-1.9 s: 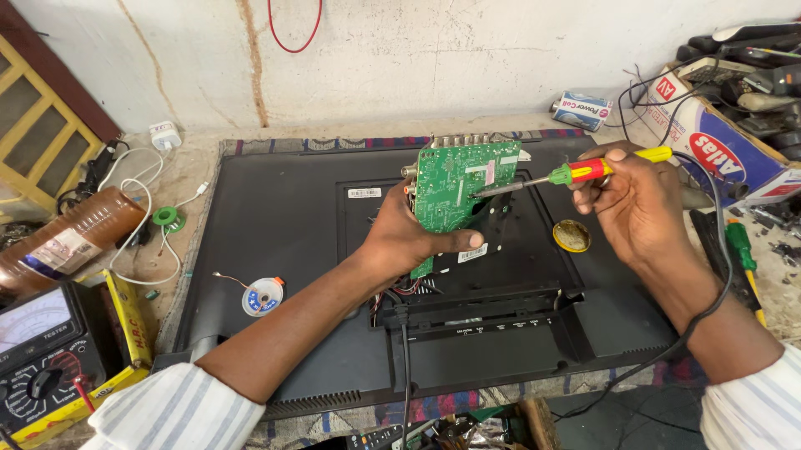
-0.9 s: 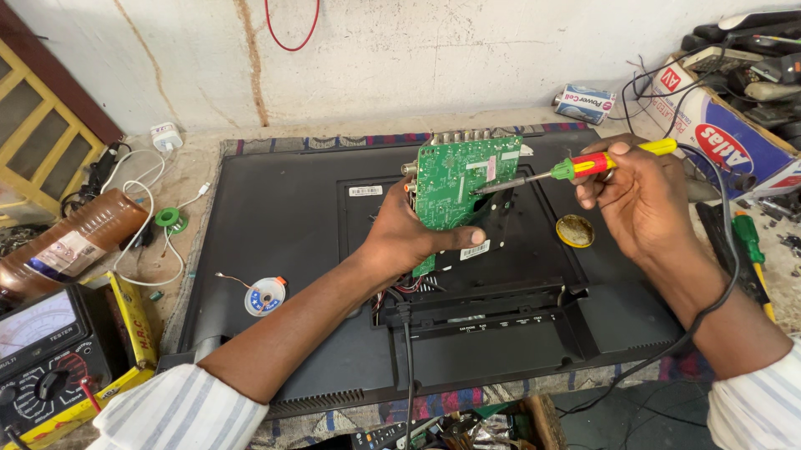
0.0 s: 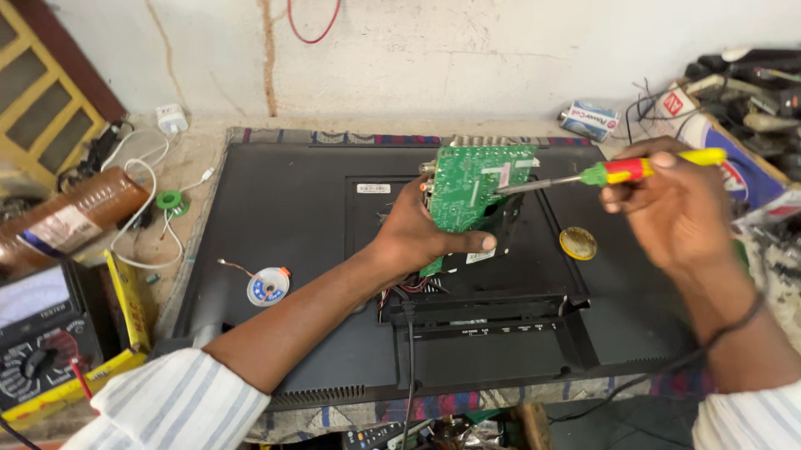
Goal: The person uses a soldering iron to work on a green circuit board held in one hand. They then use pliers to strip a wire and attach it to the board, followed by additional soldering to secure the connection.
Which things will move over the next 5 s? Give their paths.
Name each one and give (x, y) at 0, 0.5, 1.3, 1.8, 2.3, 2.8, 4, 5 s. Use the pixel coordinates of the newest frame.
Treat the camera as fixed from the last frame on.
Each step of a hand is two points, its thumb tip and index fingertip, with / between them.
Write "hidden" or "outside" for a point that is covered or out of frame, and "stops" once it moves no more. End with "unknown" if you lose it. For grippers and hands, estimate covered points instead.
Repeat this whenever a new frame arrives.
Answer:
green circuit board: (476, 194) (450, 194) (441, 193) stops
yellow and red soldering iron: (613, 172) (579, 153) (527, 145) (517, 148) (517, 146) (493, 144) (510, 150) (520, 149)
left hand: (479, 253)/(468, 189) (467, 254)/(454, 178) (457, 254)/(448, 178) (456, 255)/(444, 183) unknown
right hand: (654, 157)/(620, 162) (627, 127)/(622, 111) (558, 122)/(618, 19) (545, 130)/(599, 32) (546, 131)/(598, 35) (528, 137)/(564, 46) (545, 146)/(599, 51) (556, 139)/(601, 64)

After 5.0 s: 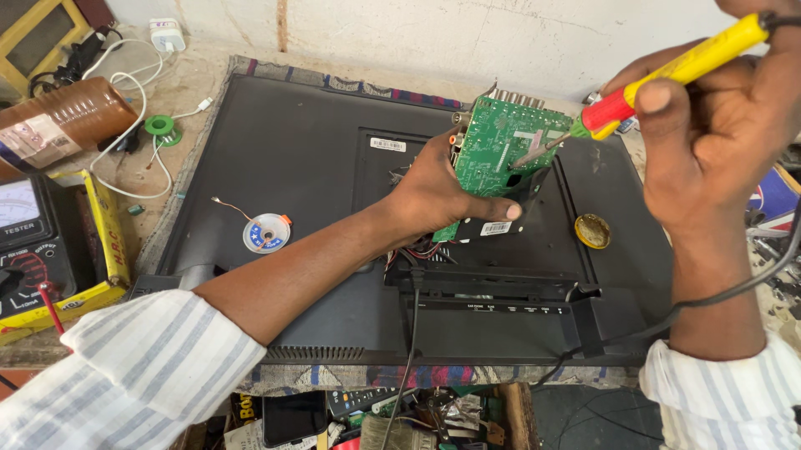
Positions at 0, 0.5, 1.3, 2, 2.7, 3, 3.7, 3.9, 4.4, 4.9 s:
green circuit board: (503, 150) (500, 152) (486, 160) (482, 159) (480, 156) stops
yellow and red soldering iron: (607, 112) (589, 220) (662, 177) (593, 153) (594, 146) (594, 134) (592, 140) stops
left hand: (517, 216)/(512, 141) (514, 217)/(514, 150) (498, 220)/(496, 164) (492, 217)/(487, 167) stops
right hand: (653, 105)/(722, 28) (605, 242)/(640, 213) (733, 168)/(730, 174) (635, 139)/(629, 139) (635, 129)/(625, 127) (633, 115)/(622, 112) (632, 121)/(621, 117) (633, 120)/(621, 117) (634, 120)/(622, 119) (636, 120)/(629, 118)

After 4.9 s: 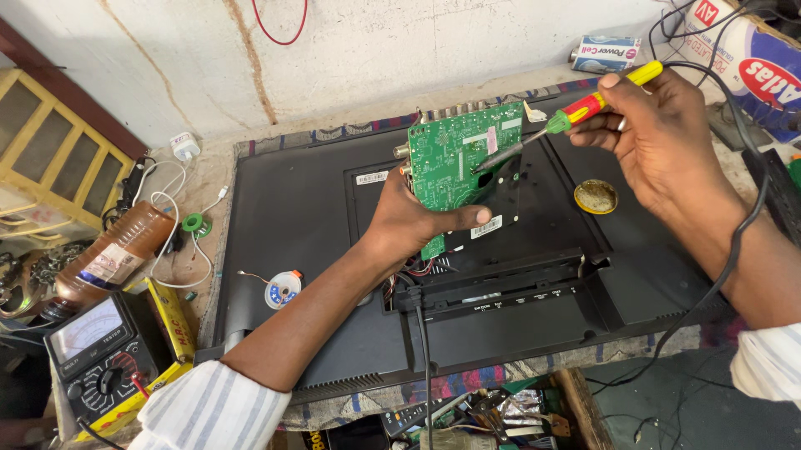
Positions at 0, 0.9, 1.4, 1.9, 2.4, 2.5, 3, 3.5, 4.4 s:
green circuit board: (458, 164) (458, 164) (466, 162) (486, 149) (499, 143) stops
yellow and red soldering iron: (577, 112) (581, 110) (647, 130) (646, 191) (658, 183) (657, 183) (658, 184) (660, 185) (764, 148)
left hand: (486, 217)/(472, 169) (485, 217)/(472, 171) (495, 219)/(476, 161) (520, 210)/(485, 133) (534, 209)/(478, 129) (534, 209)/(473, 130) (536, 211)/(477, 130) (535, 210)/(483, 133) (537, 210)/(489, 128)
right hand: (611, 80)/(606, 79) (617, 79)/(610, 79) (711, 111)/(688, 137) (696, 193)/(699, 207) (712, 194)/(733, 188) (712, 193)/(735, 184) (723, 194)/(723, 186) (728, 194)/(717, 187) outside/(787, 155)

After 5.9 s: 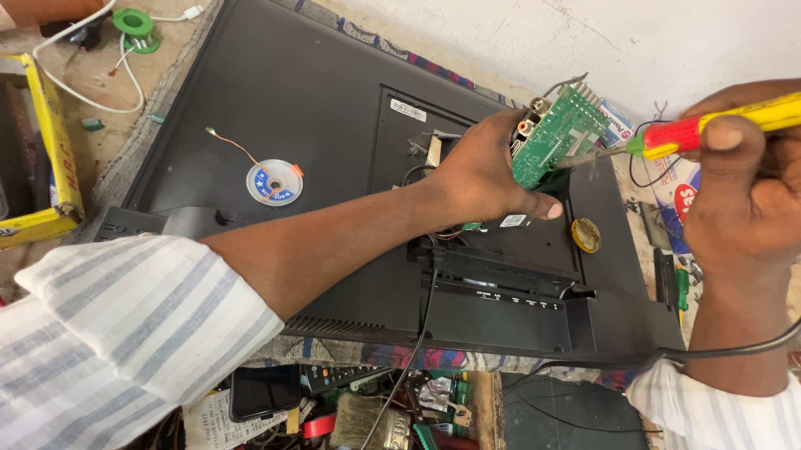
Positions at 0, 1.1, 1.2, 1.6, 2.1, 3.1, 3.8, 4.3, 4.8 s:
yellow and red soldering iron: (670, 138) (660, 141) (660, 143) (650, 173) (650, 173) (650, 172) (653, 174) (650, 171) (659, 173)
left hand: (556, 215)/(548, 129) (558, 216)/(545, 124) (558, 215)/(545, 125) (555, 217)/(542, 125) (554, 219)/(535, 129) (555, 220)/(531, 126) (554, 219)/(527, 120) (554, 218)/(531, 121) (556, 219)/(525, 116)
right hand: (726, 135)/(704, 141) (704, 154)/(693, 147) (704, 153)/(691, 149) (682, 180)/(684, 169) (680, 177)/(680, 169) (683, 180)/(684, 169) (691, 184)/(685, 173) (690, 183)/(686, 172) (703, 187)/(688, 178)

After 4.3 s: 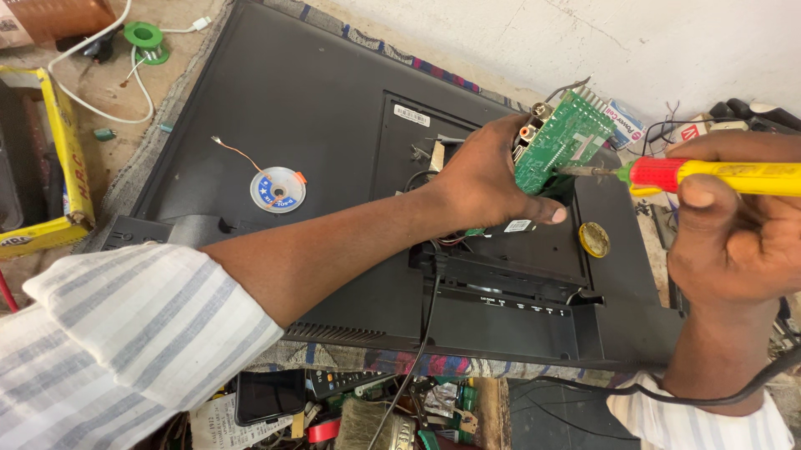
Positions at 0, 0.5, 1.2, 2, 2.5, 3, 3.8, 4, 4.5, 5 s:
green circuit board: (561, 144) (561, 146) (561, 145) (563, 146) (561, 145) (562, 145) (560, 147) (555, 150) (533, 160) (520, 159)
yellow and red soldering iron: (661, 174) (670, 176) (673, 173) (674, 174) (669, 176) (675, 176) (712, 172) (730, 143) (658, 125) (638, 122)
left hand: (562, 222)/(539, 123) (565, 223)/(533, 119) (564, 224)/(545, 127) (565, 225)/(539, 125) (563, 224)/(533, 122) (564, 224)/(549, 130) (562, 224)/(535, 126) (558, 224)/(528, 123) (542, 223)/(532, 141) (528, 220)/(521, 152)
right hand: (702, 186)/(699, 175) (716, 190)/(701, 180) (720, 189)/(707, 179) (720, 189)/(705, 181) (715, 193)/(704, 182) (724, 196)/(707, 187) (742, 187)/(726, 184) (790, 141)/(761, 141) (712, 99)/(728, 86) (696, 92)/(702, 86)

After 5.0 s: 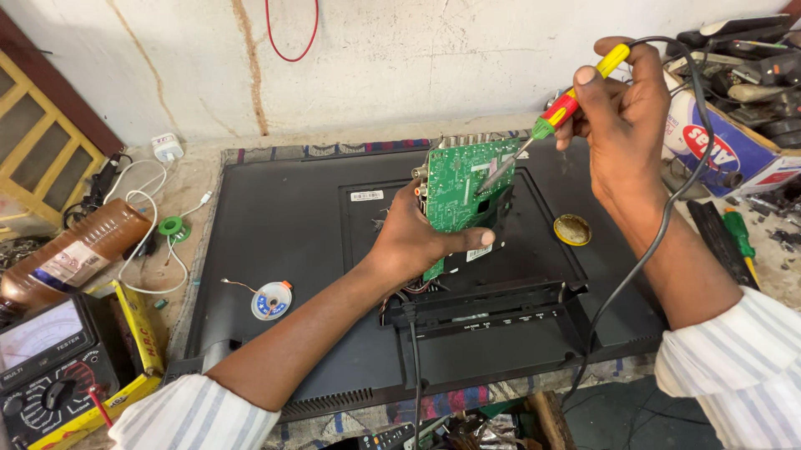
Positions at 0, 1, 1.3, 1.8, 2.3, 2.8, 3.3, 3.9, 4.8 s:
yellow and red soldering iron: (557, 114) (560, 110) (559, 111) (560, 110) (560, 110) (559, 111) (559, 112) (603, 97) (626, 57)
left hand: (493, 240)/(470, 182) (491, 237)/(470, 180) (491, 237)/(471, 183) (492, 236)/(469, 182) (490, 236)/(471, 183) (490, 238)/(468, 184) (489, 236)/(465, 180) (490, 233)/(468, 180) (466, 217)/(463, 173)

